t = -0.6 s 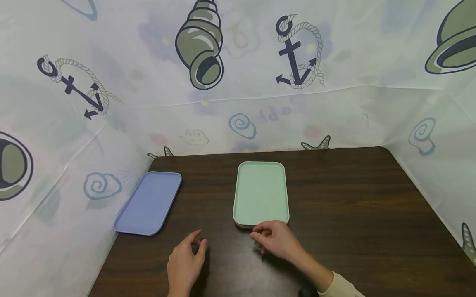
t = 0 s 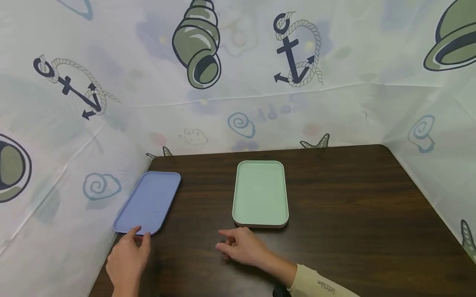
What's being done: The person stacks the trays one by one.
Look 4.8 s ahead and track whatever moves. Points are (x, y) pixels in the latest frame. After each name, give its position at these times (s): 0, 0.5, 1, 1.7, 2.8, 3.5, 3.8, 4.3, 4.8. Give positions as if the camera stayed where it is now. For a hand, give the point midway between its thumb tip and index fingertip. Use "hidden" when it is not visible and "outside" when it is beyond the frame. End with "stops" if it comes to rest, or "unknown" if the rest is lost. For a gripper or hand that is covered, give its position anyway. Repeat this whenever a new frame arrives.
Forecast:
blue tray: (148, 203) (149, 202) (149, 203) (158, 203) (175, 213) (170, 217) (168, 214) (170, 200) (192, 178)
left hand: (139, 230) (114, 226) (112, 226) (123, 228) (148, 247) (148, 253) (147, 252) (150, 240) (168, 218)
right hand: (211, 238) (188, 244) (182, 242) (185, 235) (197, 223) (195, 222) (196, 220) (200, 209) (222, 193)

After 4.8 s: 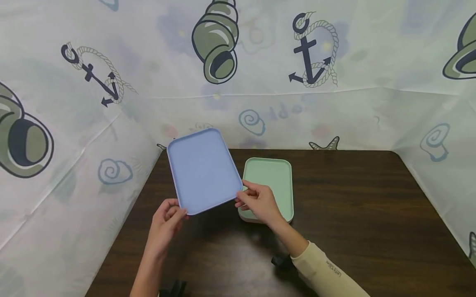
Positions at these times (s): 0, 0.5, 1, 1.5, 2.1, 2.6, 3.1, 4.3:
blue tray: (205, 170) (233, 164) (254, 165) (263, 171) (266, 181) (267, 185) stops
left hand: (179, 207) (205, 198) (222, 193) (230, 195) (233, 200) stops
right hand: (232, 187) (259, 186) (277, 192) (282, 201) (282, 210) stops

